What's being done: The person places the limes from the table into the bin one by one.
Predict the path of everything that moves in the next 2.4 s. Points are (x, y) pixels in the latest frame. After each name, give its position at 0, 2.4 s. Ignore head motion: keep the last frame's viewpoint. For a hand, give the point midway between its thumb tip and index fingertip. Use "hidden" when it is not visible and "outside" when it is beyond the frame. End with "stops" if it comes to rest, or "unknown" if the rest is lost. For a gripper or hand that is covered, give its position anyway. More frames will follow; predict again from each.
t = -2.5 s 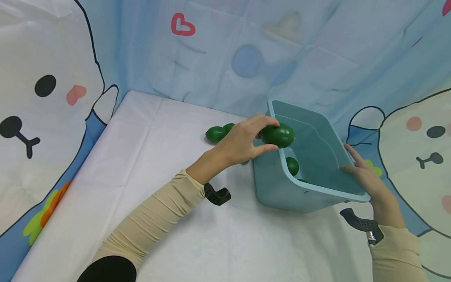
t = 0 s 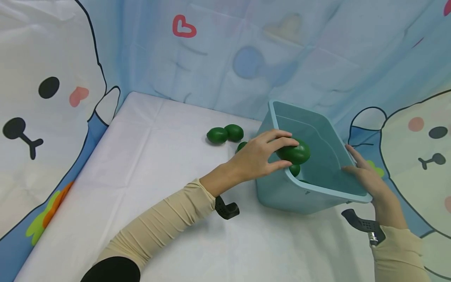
green lime: (294, 152) (304, 181)
left hand: (304, 155) (248, 118)

